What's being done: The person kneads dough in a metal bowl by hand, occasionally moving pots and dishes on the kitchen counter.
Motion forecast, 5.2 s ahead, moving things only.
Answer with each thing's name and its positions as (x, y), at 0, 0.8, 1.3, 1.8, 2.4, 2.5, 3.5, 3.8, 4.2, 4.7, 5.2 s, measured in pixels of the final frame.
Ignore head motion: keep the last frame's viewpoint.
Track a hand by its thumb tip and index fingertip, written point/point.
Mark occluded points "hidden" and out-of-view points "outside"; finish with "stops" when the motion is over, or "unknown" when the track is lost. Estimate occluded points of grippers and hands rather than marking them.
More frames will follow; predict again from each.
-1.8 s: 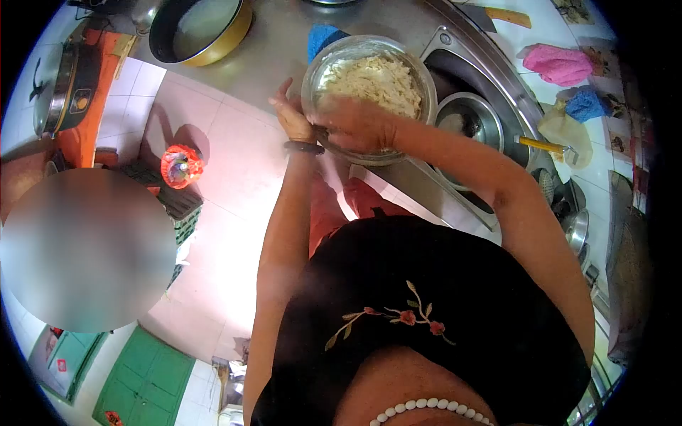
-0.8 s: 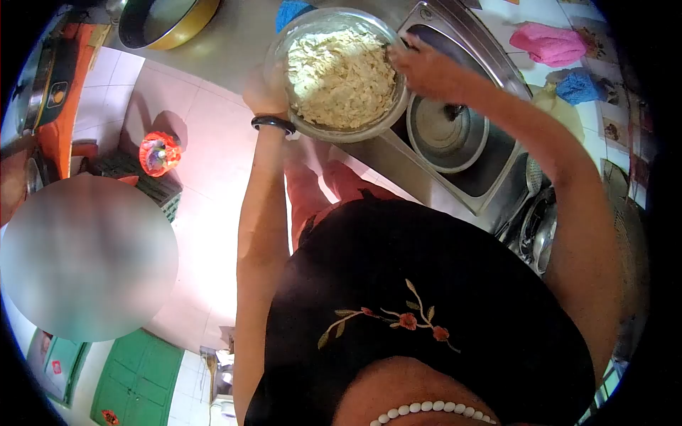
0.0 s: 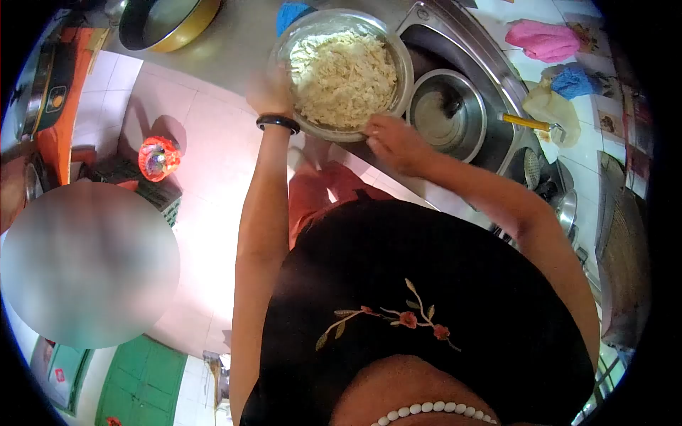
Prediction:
right hand: (374, 140)/(371, 134) (356, 145)/(353, 133) (390, 125)/(392, 115) (389, 122)/(395, 115) (385, 122)/(382, 113) (392, 111)/(390, 100) (377, 137)/(374, 117) (333, 154)/(331, 132) (287, 58)/(287, 69) (277, 56)/(276, 54) (374, 130)/(378, 125)

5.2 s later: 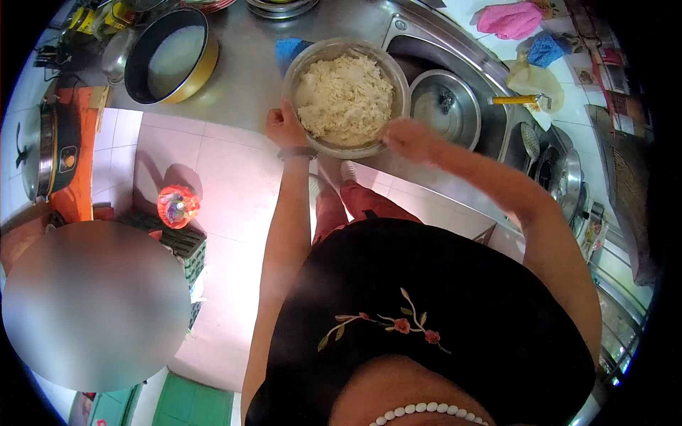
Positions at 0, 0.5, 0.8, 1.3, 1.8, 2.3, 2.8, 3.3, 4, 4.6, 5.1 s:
left hand: (284, 96)/(291, 117) (289, 97)/(287, 97) (287, 99)/(285, 100) (286, 99)/(288, 107) (284, 98)/(289, 105) (285, 101)/(287, 104) (276, 104)/(281, 92) (292, 99)/(283, 98) (290, 100)/(287, 102) stops
right hand: (385, 142)/(387, 137) (359, 68)/(361, 73) (309, 99)/(314, 81) (379, 99)/(370, 89) (297, 96)/(303, 83) (348, 87)/(345, 71) (305, 111)/(307, 106) (331, 62)/(326, 53) (366, 110)/(342, 96) (349, 115)/(335, 82) (339, 113)/(316, 100)

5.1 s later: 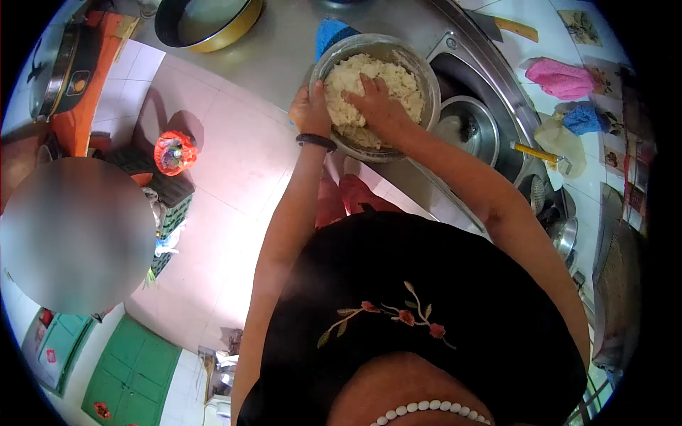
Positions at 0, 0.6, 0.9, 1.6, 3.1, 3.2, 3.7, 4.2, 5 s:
shaggy pale dough: (372, 98) (369, 102) (373, 93) (370, 97) (377, 105) (377, 103) (378, 103) (380, 110) (372, 102)
right hand: (364, 112)/(345, 92) (385, 108)/(376, 77) (341, 125)/(332, 105) (390, 126)/(380, 107) (355, 72)/(362, 62) (372, 63)/(372, 56) (411, 119)/(406, 110) (351, 82)/(355, 74) (398, 124)/(385, 115)

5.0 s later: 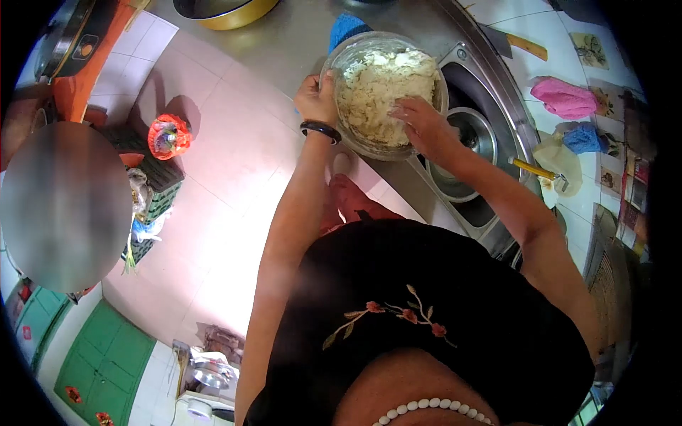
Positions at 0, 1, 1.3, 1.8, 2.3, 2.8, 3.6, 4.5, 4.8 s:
shaggy pale dough: (384, 96) (394, 92) (387, 102) (387, 96) (380, 102) (383, 100) (382, 94) (372, 93) (369, 95)
left hand: (329, 74)/(328, 83) (330, 72)/(328, 86) (330, 73)/(329, 85) (329, 73)/(328, 86) (330, 72)/(328, 85) (328, 74)/(327, 85) (355, 127)/(359, 124) (304, 71)/(295, 61) (331, 49)/(328, 56)
right hand: (407, 121)/(394, 111) (372, 134)/(361, 130) (405, 106)/(388, 94) (405, 129)/(391, 100) (389, 90)/(360, 76) (384, 93)/(362, 73) (386, 71)/(393, 58) (414, 104)/(420, 92) (407, 61)/(402, 72)

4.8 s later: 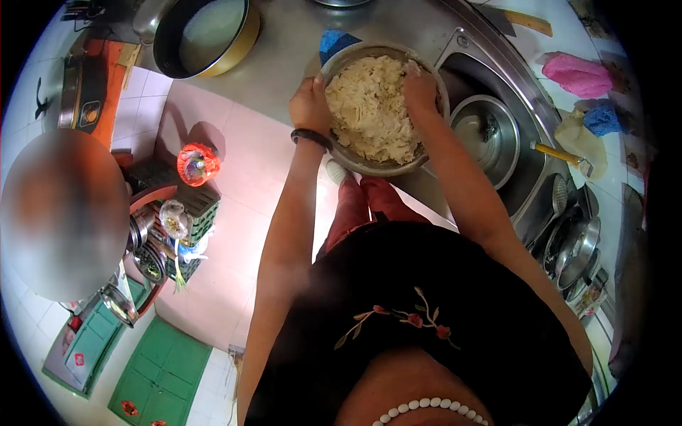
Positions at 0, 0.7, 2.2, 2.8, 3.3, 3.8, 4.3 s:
shaggy pale dough: (374, 109) (368, 113) (377, 110) (376, 121) (374, 115) (370, 122) (371, 122)
right hand: (404, 66)/(403, 76) (373, 121)/(368, 99) (414, 86)/(425, 75) (350, 87)/(343, 77) (425, 123)/(421, 115) (407, 81)/(397, 69) (416, 91)/(404, 75)

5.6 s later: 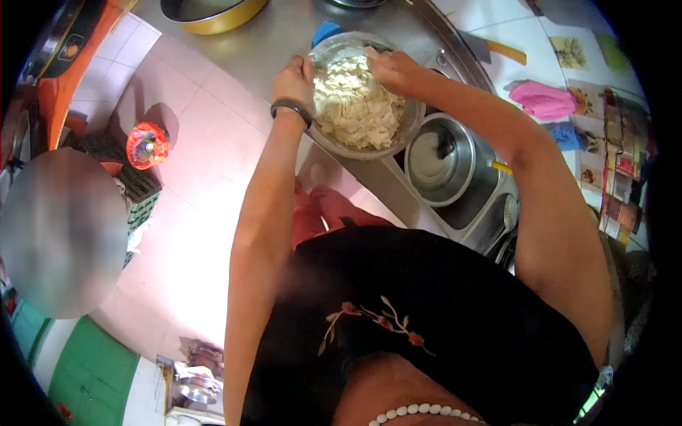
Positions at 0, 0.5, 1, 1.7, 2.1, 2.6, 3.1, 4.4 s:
right hand: (381, 73)/(367, 65) (412, 142)/(404, 134) (411, 70)/(391, 58) (408, 118)/(407, 109) (399, 78)/(394, 83) (322, 81)/(328, 70) (363, 117)/(351, 96) (384, 56)/(376, 63)

